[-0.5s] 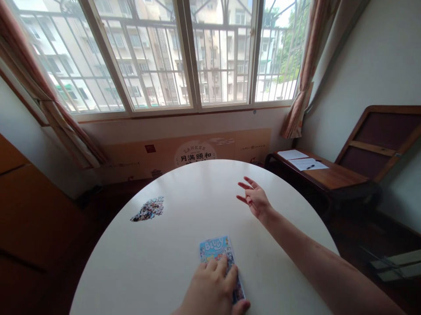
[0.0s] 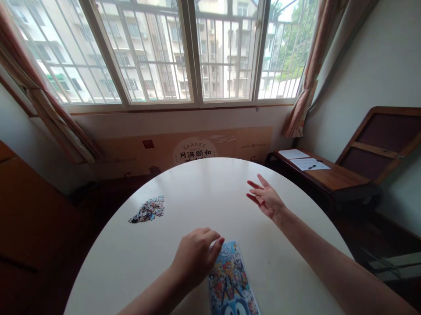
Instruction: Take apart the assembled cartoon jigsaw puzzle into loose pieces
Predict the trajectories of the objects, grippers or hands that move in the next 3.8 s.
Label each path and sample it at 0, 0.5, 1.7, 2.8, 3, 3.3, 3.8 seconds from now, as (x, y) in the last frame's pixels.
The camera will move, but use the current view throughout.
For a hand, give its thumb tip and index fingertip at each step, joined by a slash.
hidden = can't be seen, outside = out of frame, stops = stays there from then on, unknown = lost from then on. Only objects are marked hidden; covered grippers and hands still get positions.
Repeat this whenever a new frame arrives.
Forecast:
small assembled jigsaw puzzle: (149, 210) (149, 210) (149, 210) (177, 213) (188, 214) (210, 216) (220, 220)
left hand: (221, 236)/(221, 244) (208, 225)/(208, 238) (174, 202)/(177, 207) (185, 201)/(187, 199) (196, 202)/(198, 201) (214, 202)/(214, 202) (224, 222)/(226, 212)
right hand: (252, 192)/(257, 175) (255, 196)/(255, 181) (247, 200)/(245, 190) (250, 197)/(246, 194) (251, 197)/(247, 194) stops

